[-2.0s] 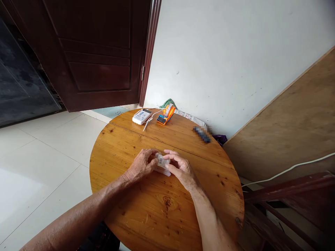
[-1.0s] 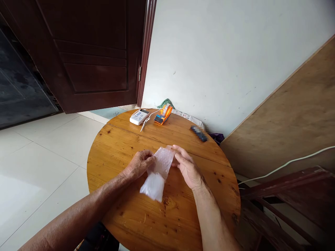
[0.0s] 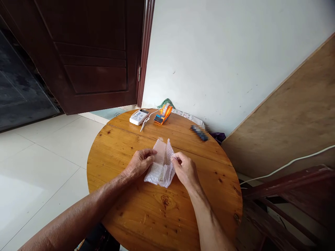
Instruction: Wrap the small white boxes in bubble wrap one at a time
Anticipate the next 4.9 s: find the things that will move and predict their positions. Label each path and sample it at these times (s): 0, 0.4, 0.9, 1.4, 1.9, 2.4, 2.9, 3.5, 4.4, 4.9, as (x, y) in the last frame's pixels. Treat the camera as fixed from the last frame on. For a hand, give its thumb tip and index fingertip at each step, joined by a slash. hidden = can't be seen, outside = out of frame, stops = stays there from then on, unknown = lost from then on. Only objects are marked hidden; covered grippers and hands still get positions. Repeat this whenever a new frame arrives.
sheet of bubble wrap: (161, 165) (165, 162) (162, 159) (163, 158) (160, 173) (160, 173) (160, 171) (160, 170) (160, 171) (157, 171)
small white box: (158, 173) (160, 171) (161, 167) (161, 167) (161, 167) (162, 165) (202, 168) (203, 168) (203, 168) (200, 167)
left hand: (156, 157)/(157, 154) (155, 164)/(153, 163) (141, 150)/(144, 142) (152, 169)/(164, 166) (154, 180)/(162, 167) (161, 193)/(156, 156) (162, 198)/(158, 164) (158, 200)/(159, 166) (163, 186)/(164, 165) (167, 195)/(166, 168)
right hand: (171, 158)/(171, 162) (174, 156)/(173, 159) (179, 156)/(178, 154) (180, 156)/(178, 152) (181, 158)/(181, 150) (161, 172)/(157, 158) (202, 167)/(207, 156) (172, 162)/(172, 154) (172, 162)/(172, 156) (198, 168)/(202, 159)

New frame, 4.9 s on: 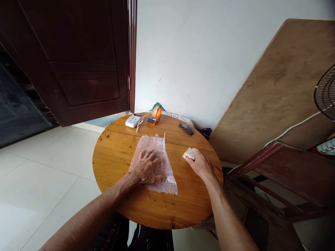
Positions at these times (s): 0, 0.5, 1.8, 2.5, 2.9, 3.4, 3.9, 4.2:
sheet of bubble wrap: (155, 163) hidden (155, 162) (154, 163) (157, 155) (158, 154) (160, 156) (159, 156)
small white box: (189, 155) (154, 155) (158, 161) (157, 161) (158, 160) (158, 160) (159, 163) (158, 163)
right hand: (188, 156)/(190, 149) (153, 156)/(154, 151) (160, 167)/(158, 156) (160, 167)/(158, 154) (173, 161)/(168, 149) (164, 157)/(165, 160) (162, 160)/(165, 163) (162, 158)/(168, 163)

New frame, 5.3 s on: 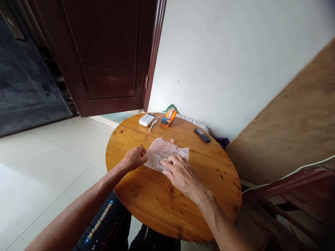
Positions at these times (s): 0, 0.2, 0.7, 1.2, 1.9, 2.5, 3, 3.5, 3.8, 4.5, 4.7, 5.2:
sheet of bubble wrap: (164, 155) (163, 155) (168, 154) (171, 151) (174, 162) (173, 160) (170, 157) (170, 156) (170, 154) (171, 158) (171, 157) (172, 154)
left hand: (146, 157)/(145, 155) (148, 159)/(145, 154) (157, 160)/(156, 160) (167, 167)/(169, 168) (165, 175)/(168, 175) (166, 173)/(168, 174) (169, 174)/(172, 175) (164, 176)/(172, 177) (171, 168)/(168, 169) (168, 168)/(169, 170) (168, 168)/(169, 171) (170, 171)/(177, 166)
right hand: (166, 171)/(162, 166) (165, 170)/(162, 168) (164, 168)/(164, 164) (169, 170)/(165, 161) (183, 173)/(187, 166) (179, 168)/(182, 161) (176, 164)/(176, 159) (174, 172)/(173, 157) (175, 173)/(172, 155) (182, 166)/(180, 158) (179, 165)/(176, 157) (180, 163)/(172, 154)

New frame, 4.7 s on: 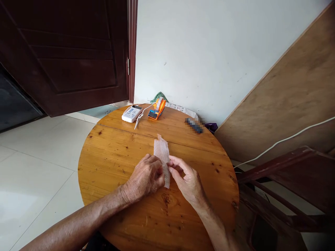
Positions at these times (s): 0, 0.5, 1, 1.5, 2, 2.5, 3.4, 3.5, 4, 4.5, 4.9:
sheet of bubble wrap: (162, 158) (163, 155) (163, 159) (163, 156) (165, 155) (166, 173) (163, 172) (162, 172) stops
small white box: hidden hidden hidden hidden hidden hidden (160, 181) (159, 179) (162, 176) stops
left hand: (159, 172)/(160, 176) (162, 177)/(170, 169) (161, 176)/(169, 174) (161, 175)/(168, 172) (159, 173)/(168, 170) (156, 170)/(159, 156) (158, 169)/(155, 160) (159, 174)/(156, 158) (163, 173)/(158, 152) (165, 170)/(156, 148) (164, 170)/(155, 146)
right hand: (172, 166)/(168, 157) (173, 164)/(163, 155) (170, 151)/(171, 146) (164, 147)/(166, 147) (167, 150)/(169, 149) (167, 174)/(167, 176) (164, 166)/(166, 169) (164, 164)/(165, 167) (162, 153)/(163, 160) (159, 154)/(158, 156) (159, 152)/(159, 158)

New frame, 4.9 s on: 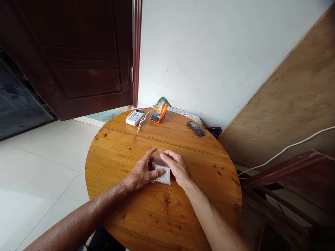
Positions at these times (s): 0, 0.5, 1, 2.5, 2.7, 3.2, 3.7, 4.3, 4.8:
sheet of bubble wrap: (161, 171) (161, 170) (157, 168) (162, 164) (162, 164) (162, 164) stops
left hand: (165, 170)/(157, 148) (164, 168)/(157, 149) (160, 164)/(156, 149) (156, 170)/(160, 164) (156, 171)/(160, 165) (156, 171)/(159, 165) (156, 170)/(159, 164) (155, 174)/(159, 164) (151, 167)/(157, 162)
right hand: (160, 153)/(161, 159) (159, 152)/(159, 156) (161, 156)/(160, 159) (164, 167)/(159, 169) (165, 167)/(161, 172) (166, 168)/(162, 173) (167, 166)/(163, 170) (171, 159)/(167, 162) (167, 163)/(162, 163)

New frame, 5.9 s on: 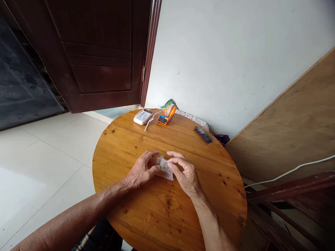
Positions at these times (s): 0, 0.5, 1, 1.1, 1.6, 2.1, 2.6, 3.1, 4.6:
sheet of bubble wrap: (164, 168) (166, 170) (169, 169) (168, 168) (170, 165) (169, 161) (168, 160) (163, 174) (157, 166)
small white box: hidden hidden hidden hidden (168, 178) (168, 174) (166, 170) stops
left hand: (159, 167)/(160, 155) (166, 182)/(163, 151) unknown
right hand: (170, 162)/(168, 164) (174, 144)/(172, 148) (180, 131)/(178, 133) (184, 133)/(183, 135) (180, 159)/(180, 167) (187, 160)/(187, 157) (182, 163)/(181, 156) (178, 184)/(172, 182) (148, 164)/(148, 157)

